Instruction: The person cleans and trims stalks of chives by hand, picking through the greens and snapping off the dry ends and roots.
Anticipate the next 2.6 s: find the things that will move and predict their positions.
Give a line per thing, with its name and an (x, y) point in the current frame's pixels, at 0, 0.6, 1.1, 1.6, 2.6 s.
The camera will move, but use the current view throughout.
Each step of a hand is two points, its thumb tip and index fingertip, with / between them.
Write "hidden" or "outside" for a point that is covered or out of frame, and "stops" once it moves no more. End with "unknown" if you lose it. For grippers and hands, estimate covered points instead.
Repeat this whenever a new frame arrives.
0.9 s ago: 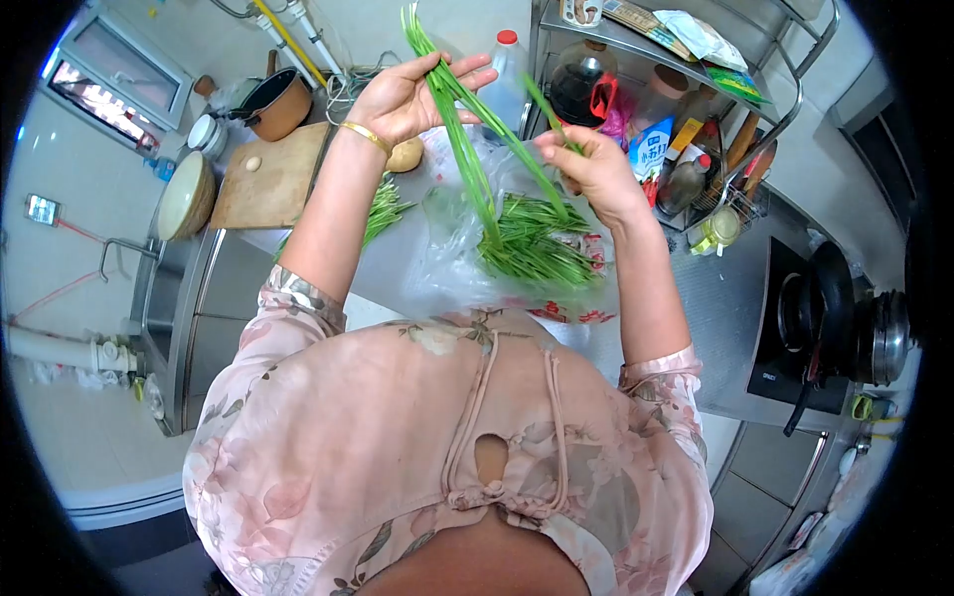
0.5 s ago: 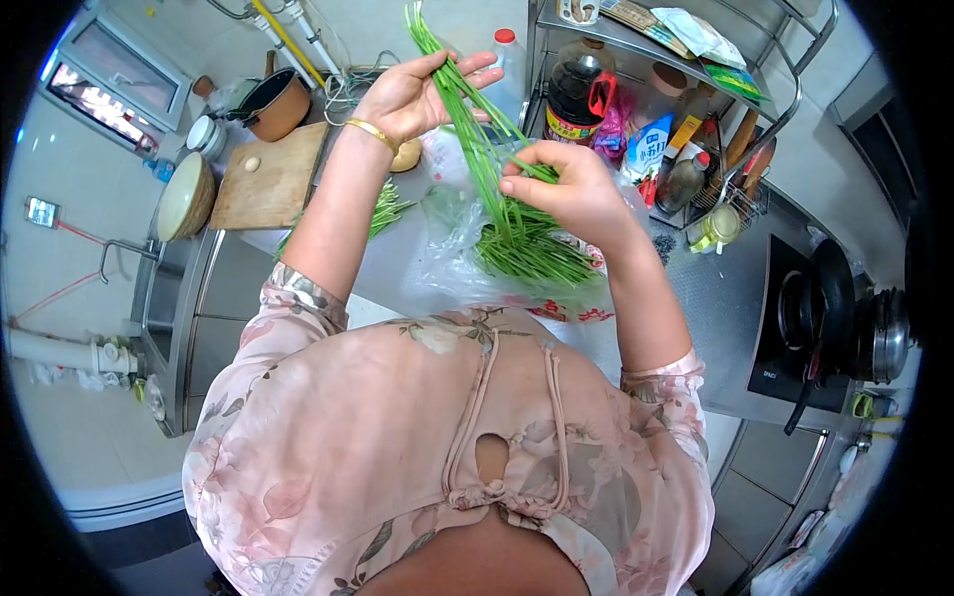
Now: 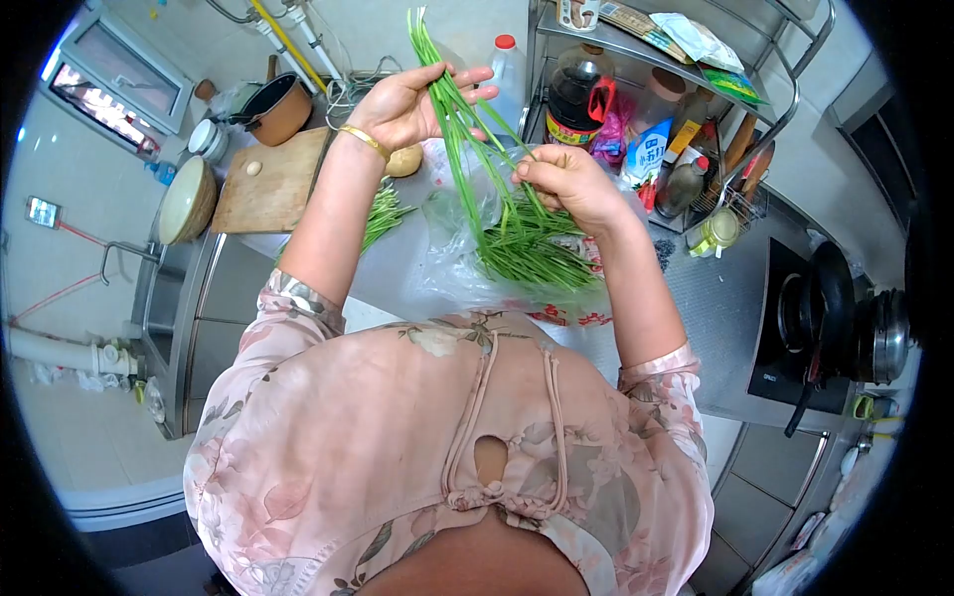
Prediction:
small bunch of green chives: (456, 118) (461, 124) (463, 121) (461, 120) (460, 92)
left hand: (440, 60)/(463, 71) (445, 66)/(465, 73) (448, 68)/(471, 72) (445, 69)/(467, 76) (395, 73)/(428, 66)
right hand: (522, 169)/(520, 180) (520, 163)/(521, 158) (502, 184)/(509, 179) (521, 168)/(525, 176) (551, 156)/(542, 140)

